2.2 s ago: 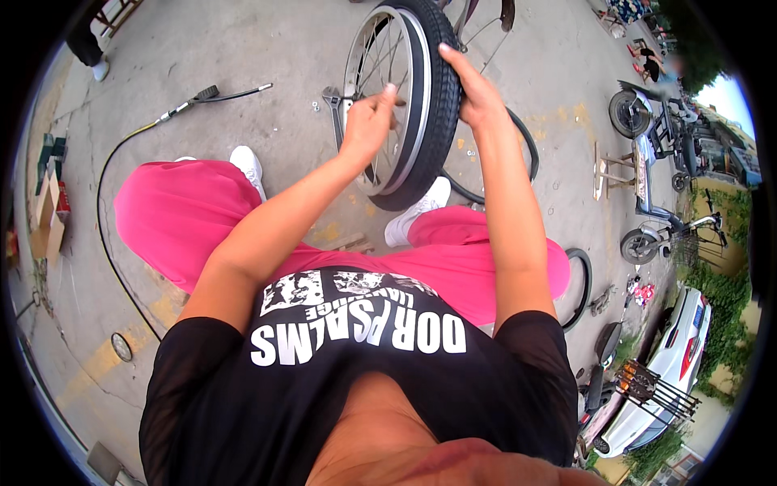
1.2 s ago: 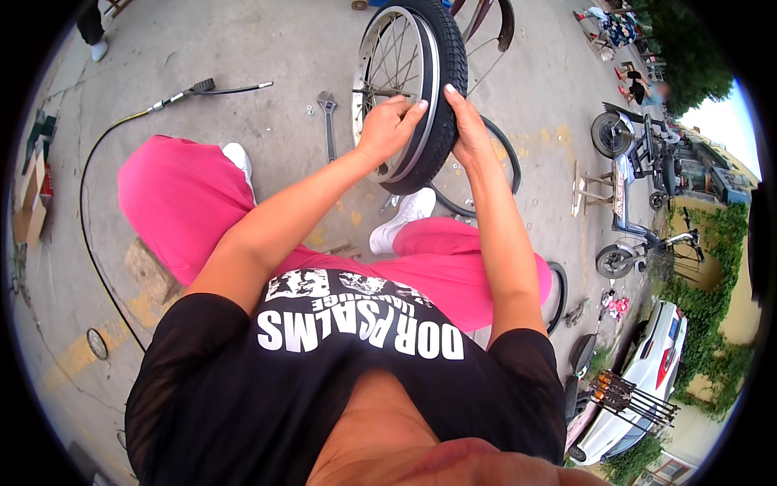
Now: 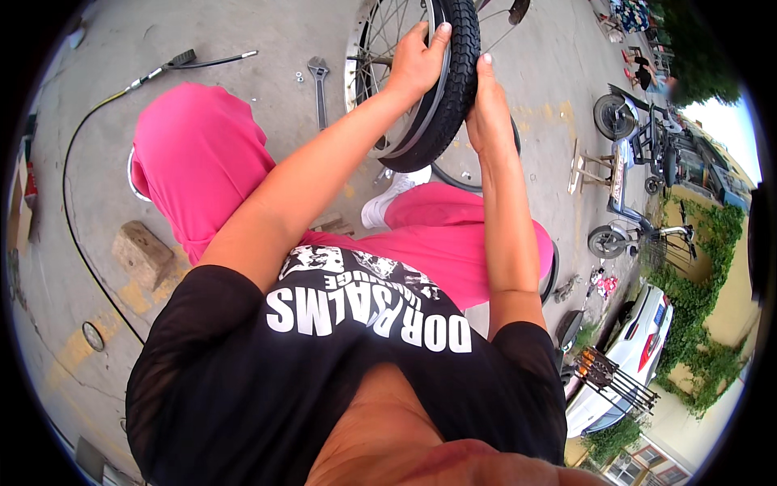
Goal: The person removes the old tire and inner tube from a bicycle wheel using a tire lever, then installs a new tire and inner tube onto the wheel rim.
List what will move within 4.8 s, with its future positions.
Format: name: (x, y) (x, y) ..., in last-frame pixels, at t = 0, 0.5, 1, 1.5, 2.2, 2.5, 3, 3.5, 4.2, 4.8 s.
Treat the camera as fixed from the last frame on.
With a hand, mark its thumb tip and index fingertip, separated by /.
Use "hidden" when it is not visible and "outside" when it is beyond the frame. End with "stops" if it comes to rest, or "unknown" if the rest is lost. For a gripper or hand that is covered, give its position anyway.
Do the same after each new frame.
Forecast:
spoked bicycle wheel with silver rim: (388, 63) (384, 62) (383, 60) (365, 56) (382, 48) (369, 56) (356, 52) (368, 55) (357, 74) (367, 53)
black treaded bicycle tire: (459, 73) (464, 70) (458, 82) (442, 80) (456, 74) (440, 75) (412, 66) (438, 71) (412, 108) (321, 62)
left hand: (447, 26)/(437, 37) (444, 16)/(439, 36) (446, 0)/(455, 15) (419, 30)/(408, 29) (445, 46)/(433, 69) (431, 17)/(435, 35) (390, 40)/(401, 60) (423, 54)/(413, 67) (416, 30)/(409, 45) (358, 0)/outside
right hand: (488, 57)/(451, 66) (487, 73)/(458, 67) (479, 75)/(454, 79) (454, 78)/(433, 78) (478, 75)/(449, 74) (448, 80)/(440, 77) (420, 55)/(415, 68) (423, 74)/(429, 72) (428, 51)/(418, 51) (382, 145)/(382, 144)

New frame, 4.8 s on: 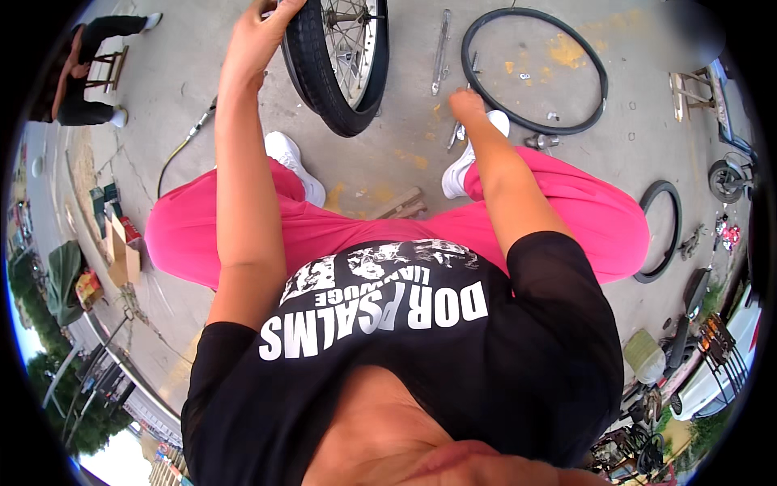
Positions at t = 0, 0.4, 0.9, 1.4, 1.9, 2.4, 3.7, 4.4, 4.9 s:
spoked bicycle wheel with silver rim: (348, 30) (324, 26) (319, 23) (323, 20) (332, 15) (338, 11) (377, 39) (342, 51) (327, 49)
black treaded bicycle tire: (310, 61) (254, 80) (225, 84) (221, 78) (226, 69) (241, 62) (348, 77) (261, 110) (252, 108)
long steel tire lever: (459, 119) (427, 113) (323, 71) (325, 61) (328, 49) (333, 57) (453, 130) (387, 97) (362, 98)
left hand: outside (262, 52)/(242, 23) (226, 63)/(221, 33) (231, 64)/(223, 30) (235, 69)/(228, 27) (258, 41)/(251, 12) outside (272, 68)/(283, 35) (266, 83)/(269, 46)
right hand: (457, 103)/(457, 102) (442, 106)/(435, 106) (323, 74)/(320, 66) (306, 62)/(303, 54) (306, 60)/(307, 51) (315, 62)/(321, 58) (417, 103)/(400, 135) (387, 105)/(392, 99) (357, 101)/(371, 97)

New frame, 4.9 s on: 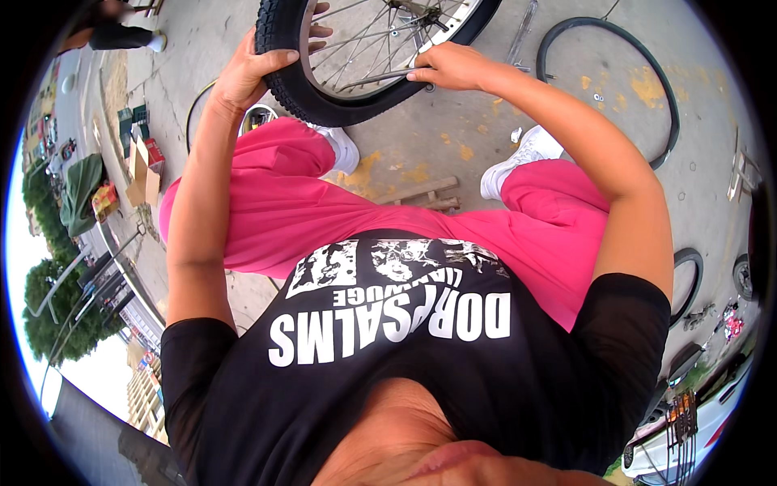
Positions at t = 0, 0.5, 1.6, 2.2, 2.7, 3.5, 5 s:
spoked bicycle wheel with silver rim: (386, 18) (393, 21) (401, 25) (404, 26) (408, 27) (411, 30) (423, 25)
black treaded bicycle tire: (285, 73) (289, 72) (298, 69) (314, 80) (311, 77) (315, 76) (366, 61)
long steel tire lever: (419, 70) (423, 70) (424, 61) (440, 79) (440, 74) (441, 70) (414, 201)
left hand: (303, 50)/(318, 1) (306, 52)/(318, 9) (313, 49)/(330, 6) (332, 16)/outside (328, 27)/outside (341, 28)/outside outside
right hand: (412, 75)/(428, 74) (412, 80)/(421, 72) (405, 71)/(422, 62) (422, 83)/(439, 75) (424, 78)/(439, 70) (421, 72)/(438, 67) (406, 156)/(406, 172)

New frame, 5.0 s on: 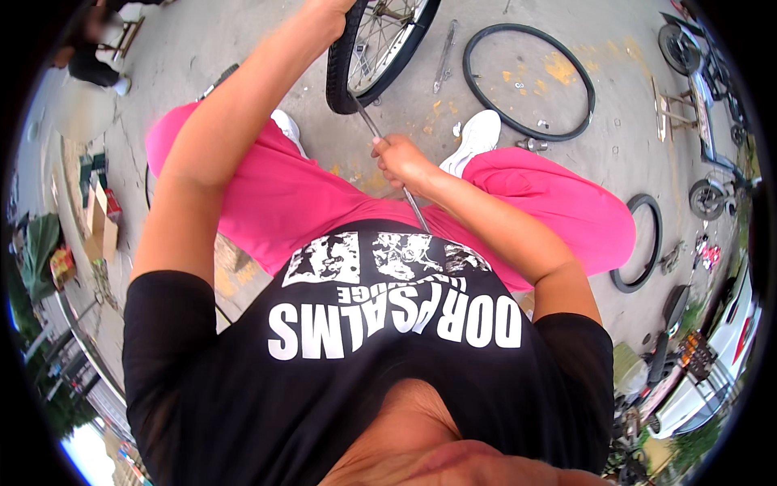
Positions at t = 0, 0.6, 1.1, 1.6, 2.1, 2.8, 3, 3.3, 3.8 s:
spoked bicycle wheel with silver rim: (384, 24) (395, 21) (388, 14) (381, 8) (384, 0) (352, 23) (344, 20) stops
black treaded bicycle tire: (340, 55) (342, 35) (315, 22) (308, 2) outside (288, 43) (288, 49) (276, 32) (285, 23)
long steel tire lever: (391, 158) (406, 146) (291, 147) (447, 79) (426, 93) stops
black rubber inner tube: (529, 83) (529, 83) (529, 83) (529, 83) (529, 83) (552, 69) (584, 65) (643, 60) outside
left hand: outside (370, 26)/outside (329, 45)/(320, 37) (314, 26)/(316, 26) (321, 36)/(315, 38) (282, 58)/(310, 24) (296, 33)/(309, 19) (287, 34)/(301, 14) (296, 29)/(305, 12)
right hand: (373, 138)/(373, 156) (378, 121)/(371, 130) (286, 126)/(279, 130) (434, 87)/(435, 86) (421, 78)/(430, 76) (543, 51)/(545, 56) (599, 36)/(598, 40) unknown

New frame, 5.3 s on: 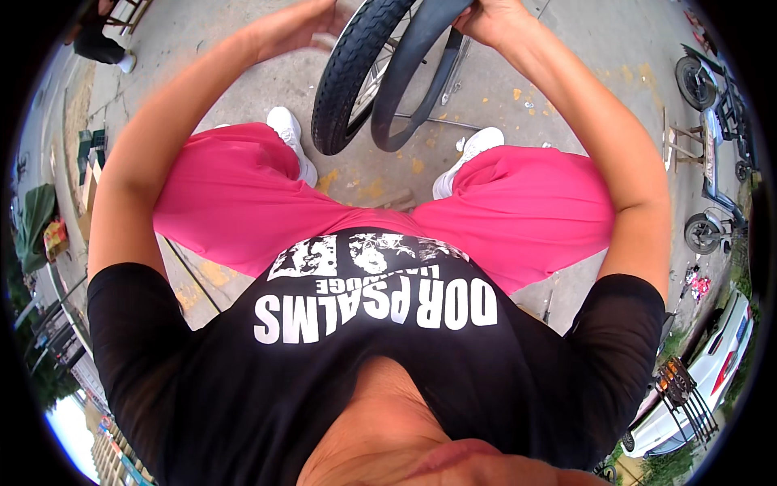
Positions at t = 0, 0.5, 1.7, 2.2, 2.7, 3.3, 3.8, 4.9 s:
spoked bicycle wheel with silver rim: (374, 67) (387, 57) (376, 37) (388, 25) (391, 34) (392, 34) (392, 54) (402, 37)
black treaded bicycle tire: (346, 63) (351, 74) (347, 19) (336, 29) (344, 38) (367, 32) (374, 37) (387, 5)
black rubber inner tube: (415, 67) (413, 75) (422, 67) (445, 79) (448, 65) (383, 81) (390, 84) (428, 82)
left hand: (343, 5)/(357, 13) outside (355, 23)/(344, 15) (358, 17)/(359, 11) (370, 14)/(365, 7) (378, 28)/(375, 24) (374, 39)/(377, 34) (377, 40)/(364, 29)
right hand: outside outside outside (475, 11)/(466, 18) (471, 1)/outside (401, 38)/(403, 41) (391, 40)/(404, 41) (384, 35)/(395, 31)

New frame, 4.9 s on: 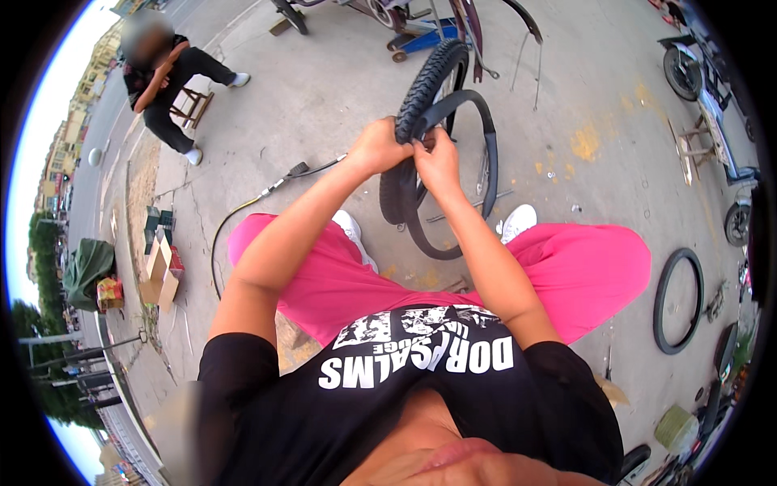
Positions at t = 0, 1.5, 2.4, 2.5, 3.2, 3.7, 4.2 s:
spoked bicycle wheel with silver rim: (427, 140) (420, 138) (388, 126) (383, 124) (385, 117) (393, 113) (394, 108)
black treaded bicycle tire: (410, 115) (406, 126) (331, 134) (326, 136) (321, 120) (334, 102) (325, 94)
black rubber inner tube: (452, 173) (441, 176) (415, 156) (413, 157) (410, 155) (415, 146) (415, 144)
left hand: (409, 145)/(398, 137) (402, 154)/(402, 147) (344, 115)/(335, 107) (342, 116)/(332, 107) (337, 112)/(316, 95) (340, 106)/(325, 81) (339, 96)/(328, 79)
right hand: (414, 140)/(422, 136) (415, 145)/(420, 130) (352, 206)/(355, 213) (355, 200)/(359, 206) (353, 198)/(367, 190) (339, 158)/(345, 174) (341, 137)/(341, 157)

